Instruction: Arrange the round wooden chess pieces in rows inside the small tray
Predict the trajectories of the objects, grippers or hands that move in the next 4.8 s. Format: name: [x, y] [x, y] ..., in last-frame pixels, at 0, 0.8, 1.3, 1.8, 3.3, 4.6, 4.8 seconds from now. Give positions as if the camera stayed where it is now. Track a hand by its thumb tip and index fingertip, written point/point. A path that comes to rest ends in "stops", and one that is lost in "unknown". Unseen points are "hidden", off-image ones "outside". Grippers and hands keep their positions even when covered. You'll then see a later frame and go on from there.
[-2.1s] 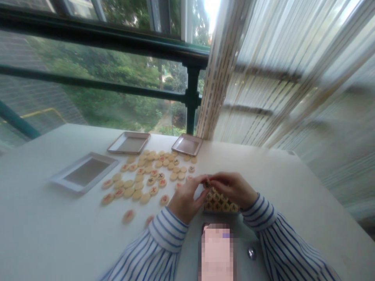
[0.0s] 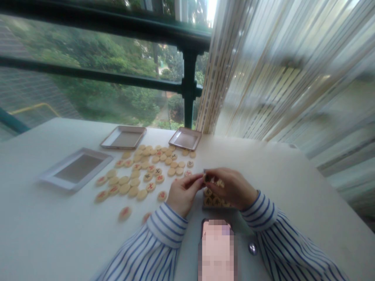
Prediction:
left hand: [206, 180]/[206, 175] [199, 180]/[201, 175] [201, 181]/[202, 176] [202, 181]/[203, 177] [203, 182]/[204, 178] [180, 176]/[178, 169] [156, 193]/[155, 182]
right hand: [208, 185]/[205, 176] [211, 183]/[211, 177] [209, 185]/[210, 181] [209, 185]/[211, 182] [211, 185]/[209, 184] [212, 182]/[209, 181] [210, 187]/[207, 184]

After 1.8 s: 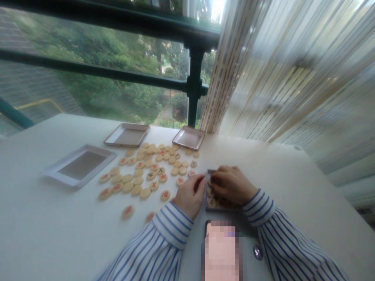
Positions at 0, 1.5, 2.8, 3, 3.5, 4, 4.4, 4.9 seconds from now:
left hand: [206, 182]/[207, 178] [207, 182]/[208, 179] [185, 176]/[183, 168] [161, 193]/[159, 181] [160, 222]/[161, 206] [160, 211]/[162, 208] [157, 210]/[159, 201] [174, 177]/[176, 171]
right hand: [212, 186]/[214, 183] [214, 186]/[212, 185] [216, 183]/[213, 182] [214, 188]/[211, 184] [182, 212]/[182, 198] [173, 204]/[179, 203] [175, 200]/[179, 192] [190, 180]/[190, 178]

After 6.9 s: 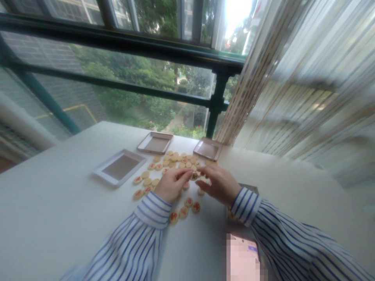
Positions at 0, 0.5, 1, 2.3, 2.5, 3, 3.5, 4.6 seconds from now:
round wooden chess piece with dark character: [195, 176] [195, 177] [196, 181] [194, 184] stops
round wooden chess piece with dark character: hidden hidden hidden hidden [205, 175] [202, 176] [199, 179] [183, 178]
left hand: [193, 174]/[195, 171] [189, 174]/[191, 170] [180, 177]/[182, 174] [186, 181]/[188, 178] [188, 182]/[189, 178] [198, 184]/[196, 174] [198, 184]/[198, 177] [190, 178]/[188, 171]
right hand: [199, 183]/[198, 173] [195, 183]/[194, 177] [196, 185]/[197, 183] [204, 182]/[207, 181] [204, 178]/[206, 178] [204, 174]/[202, 175] [201, 177]/[199, 179] [205, 180]/[207, 183]

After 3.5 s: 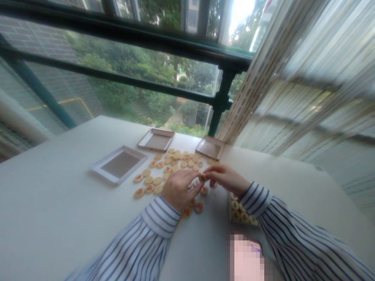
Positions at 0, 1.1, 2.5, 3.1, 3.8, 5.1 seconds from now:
round wooden chess piece with dark character: [202, 178] [186, 177] stops
round wooden chess piece with dark character: hidden hidden [174, 192] [179, 178] [184, 183] [193, 193]
left hand: [202, 183]/[202, 176] [193, 177]/[191, 169] [173, 197]/[179, 192] [177, 181]/[181, 174] [181, 181]/[186, 178] [181, 181]/[182, 175]
right hand: [205, 176]/[202, 178] [208, 180]/[209, 182] [202, 184]/[202, 185] [196, 184]/[193, 183] [186, 190]/[185, 183] [198, 196]/[199, 190]

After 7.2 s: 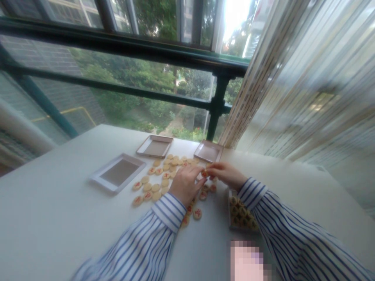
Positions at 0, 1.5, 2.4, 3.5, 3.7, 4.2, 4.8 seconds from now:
round wooden chess piece: [204, 173] [214, 178] stops
round wooden chess piece with dark character: hidden hidden hidden [199, 177] [199, 177] [199, 177] [198, 162]
left hand: [205, 179]/[205, 171] [209, 176]/[204, 174] [212, 172]/[212, 163] [191, 172]/[192, 170] [197, 178]/[199, 175] [201, 179]/[201, 177] [198, 165]/[199, 161]
right hand: [206, 172]/[204, 175] [216, 168]/[217, 168] [217, 165]/[213, 166] [217, 169]/[217, 169] [217, 169]/[216, 170] [218, 170]/[216, 173] [218, 166]/[217, 169]

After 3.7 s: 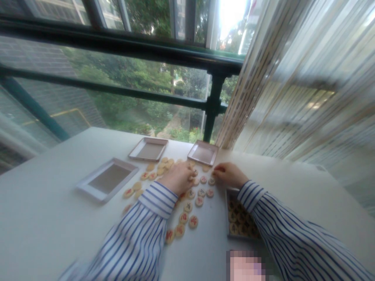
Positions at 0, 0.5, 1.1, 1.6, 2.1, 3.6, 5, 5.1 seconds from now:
round wooden chess piece with dark character: [195, 181] [195, 181] [194, 166] [193, 168] [197, 172] [241, 191] [236, 192] [236, 193]
left hand: [193, 183]/[196, 179] [197, 183]/[198, 181] [194, 169]/[195, 164] [192, 167]/[194, 170] [197, 168]/[197, 178] [242, 193]/[240, 187] [233, 196]/[231, 187] [233, 197]/[231, 187]
right hand: [214, 172]/[214, 173] [216, 173]/[214, 177] [216, 169]/[215, 172] [203, 173]/[201, 168] [200, 177]/[198, 169] [243, 199]/[240, 190] [235, 196]/[239, 195] [236, 195]/[239, 195]

